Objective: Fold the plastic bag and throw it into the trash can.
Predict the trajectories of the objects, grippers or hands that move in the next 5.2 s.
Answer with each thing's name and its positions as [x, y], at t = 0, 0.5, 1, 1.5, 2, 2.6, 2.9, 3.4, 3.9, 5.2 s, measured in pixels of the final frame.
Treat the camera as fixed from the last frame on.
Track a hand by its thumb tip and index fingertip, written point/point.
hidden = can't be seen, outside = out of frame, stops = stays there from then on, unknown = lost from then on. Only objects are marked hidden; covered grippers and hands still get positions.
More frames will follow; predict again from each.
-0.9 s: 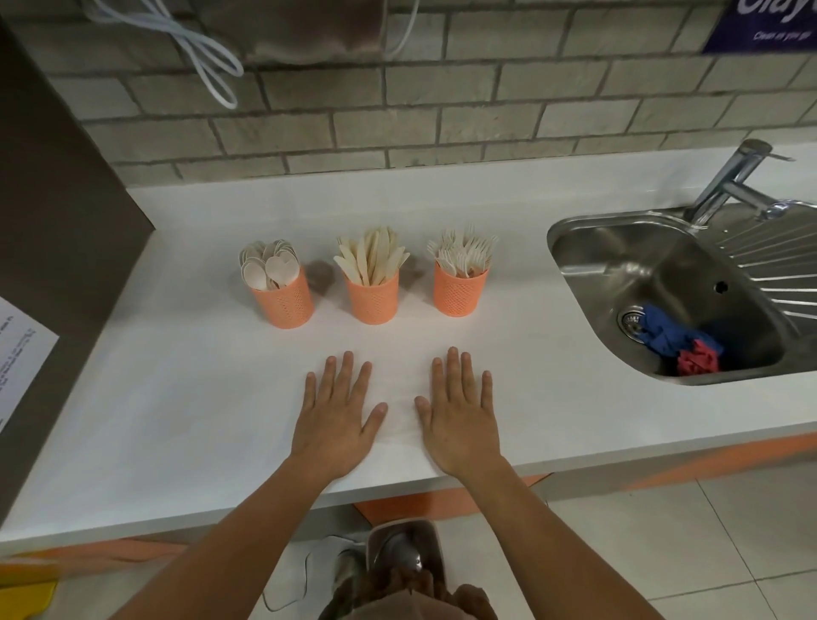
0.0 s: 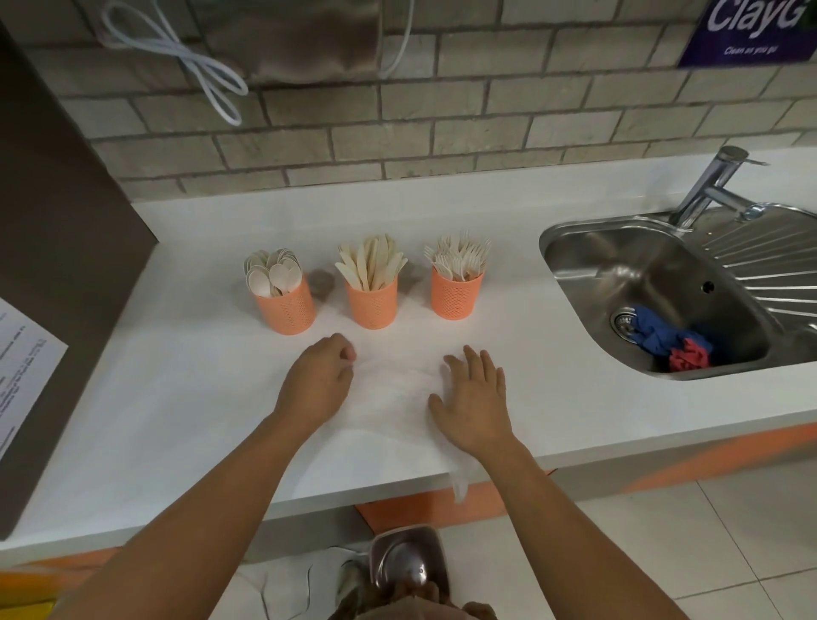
translucent white plastic bag: [396, 407] [401, 365] [414, 384] [416, 389] [410, 371] [401, 373] [403, 392] [419, 406] [432, 489] [390, 611]
left hand: [344, 367]/[347, 361] [387, 321]/[332, 309] [395, 365]/[401, 338] [368, 375]/[389, 382] [402, 356]/[402, 366] [391, 389]/[396, 366] [373, 392]/[388, 391] [405, 431]/[420, 420] [420, 515]/[432, 493] outside/[343, 618]
right hand: [433, 392]/[448, 354] [434, 365]/[426, 352] [438, 367]/[426, 342] [454, 362]/[443, 358] [426, 358]/[450, 306] [421, 388]/[407, 362] [432, 391]/[434, 391] [428, 407]/[428, 429] [446, 487]/[478, 499] outside

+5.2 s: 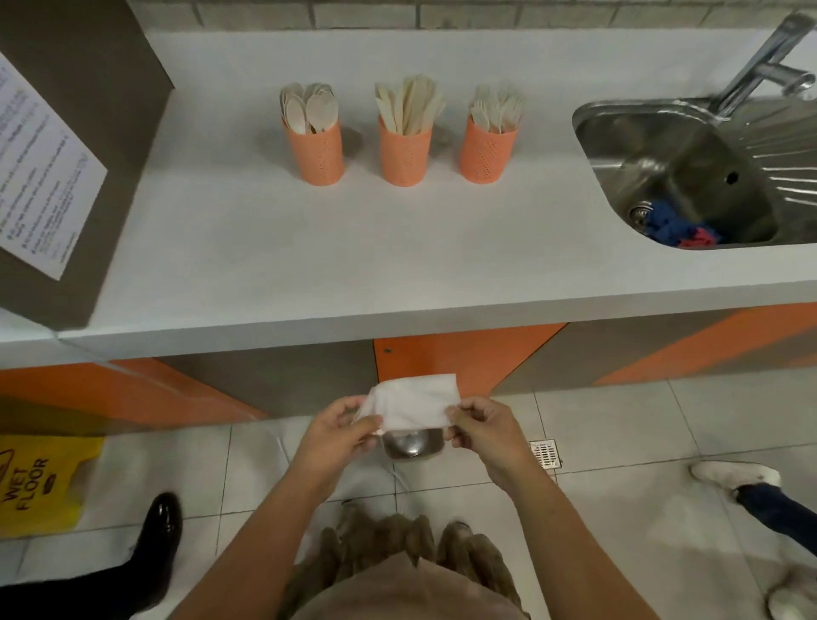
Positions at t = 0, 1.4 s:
left hand: [381, 421]/[376, 404] [406, 432]/[395, 420]
right hand: [449, 413]/[445, 416] [431, 429]/[432, 426]

